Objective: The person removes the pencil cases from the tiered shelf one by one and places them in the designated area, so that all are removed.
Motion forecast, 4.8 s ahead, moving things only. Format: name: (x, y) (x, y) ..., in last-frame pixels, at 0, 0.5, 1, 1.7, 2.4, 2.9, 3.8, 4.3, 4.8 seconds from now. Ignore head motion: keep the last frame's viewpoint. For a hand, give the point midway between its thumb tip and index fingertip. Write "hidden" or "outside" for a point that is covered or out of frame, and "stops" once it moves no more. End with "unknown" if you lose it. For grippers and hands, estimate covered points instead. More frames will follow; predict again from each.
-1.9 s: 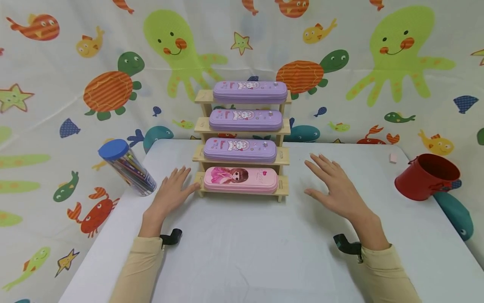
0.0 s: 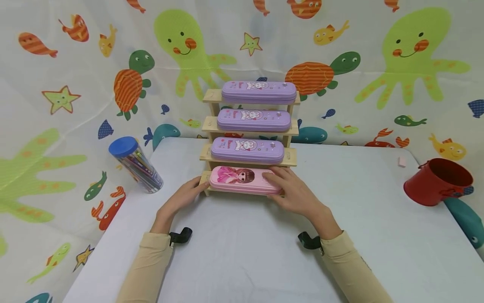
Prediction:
pink pencil case: (246, 178) (247, 179) (253, 181) (277, 175) (315, 152) (331, 145) (333, 147) (317, 156) (314, 156)
right hand: (261, 185) (262, 186) (269, 188) (296, 182) (334, 164) (345, 158) (345, 159) (325, 166) (317, 173)

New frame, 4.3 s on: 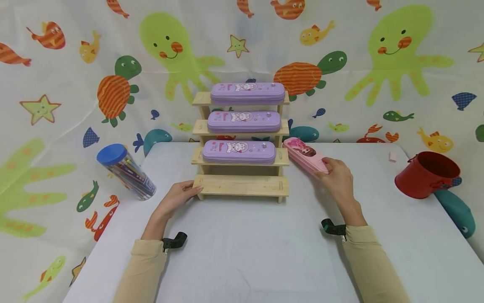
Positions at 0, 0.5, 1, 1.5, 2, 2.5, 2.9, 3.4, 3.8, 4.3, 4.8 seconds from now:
pink pencil case: (305, 156) (302, 155) (299, 157) (295, 158) (293, 158) (292, 147) stops
right hand: (317, 165) (309, 172) (302, 175) (293, 177) (291, 177) (297, 170) (292, 161) (275, 160) (262, 156) (257, 159) (255, 164)

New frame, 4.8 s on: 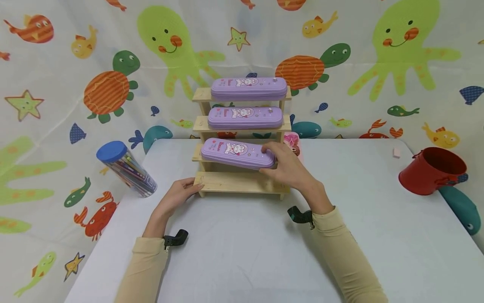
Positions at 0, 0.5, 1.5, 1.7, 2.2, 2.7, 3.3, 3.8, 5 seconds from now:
purple pencil case: (237, 152) (240, 155) (260, 162) (268, 161) (289, 152) (315, 137) (341, 129) (338, 139) (324, 153)
right hand: (256, 162) (257, 164) (277, 170) (285, 170) (309, 161) (336, 152) (352, 141) (347, 147) (326, 168)

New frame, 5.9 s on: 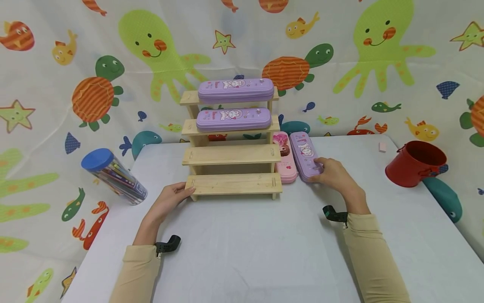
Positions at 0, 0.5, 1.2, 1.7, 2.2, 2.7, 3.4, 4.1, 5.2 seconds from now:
purple pencil case: (306, 155) (304, 155) (294, 163) stops
purple pencil case: (234, 118) (234, 118) (234, 118) (234, 118) (234, 118) (234, 119) (226, 122) (220, 127) (236, 135)
right hand: (308, 170) (307, 170) (303, 162) (287, 145) (267, 129) (254, 122) (244, 128) (237, 134) (252, 146)

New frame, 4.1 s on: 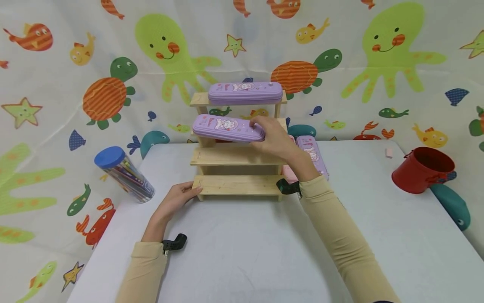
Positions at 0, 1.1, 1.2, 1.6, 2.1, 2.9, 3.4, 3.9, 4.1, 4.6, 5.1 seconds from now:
purple pencil case: (228, 128) (245, 136) (248, 137) (263, 138) (285, 137) (328, 139) (341, 143) (344, 150) (344, 152) (340, 155) (341, 157)
right hand: (246, 135) (261, 147) (263, 148) (279, 149) (303, 150) (341, 153) (351, 156) (353, 162) (351, 165) (345, 168) (340, 172)

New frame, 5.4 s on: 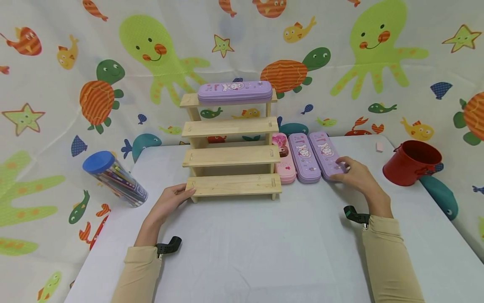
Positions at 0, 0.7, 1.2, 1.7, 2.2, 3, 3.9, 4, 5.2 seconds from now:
purple pencil case: (234, 92) (234, 92) (234, 92) (234, 92) (234, 92) (235, 92) (233, 93) (233, 93) (240, 101)
right hand: (329, 169) (323, 162) (304, 147) (292, 130) (281, 113) (261, 94) (251, 96) (251, 96) (257, 106)

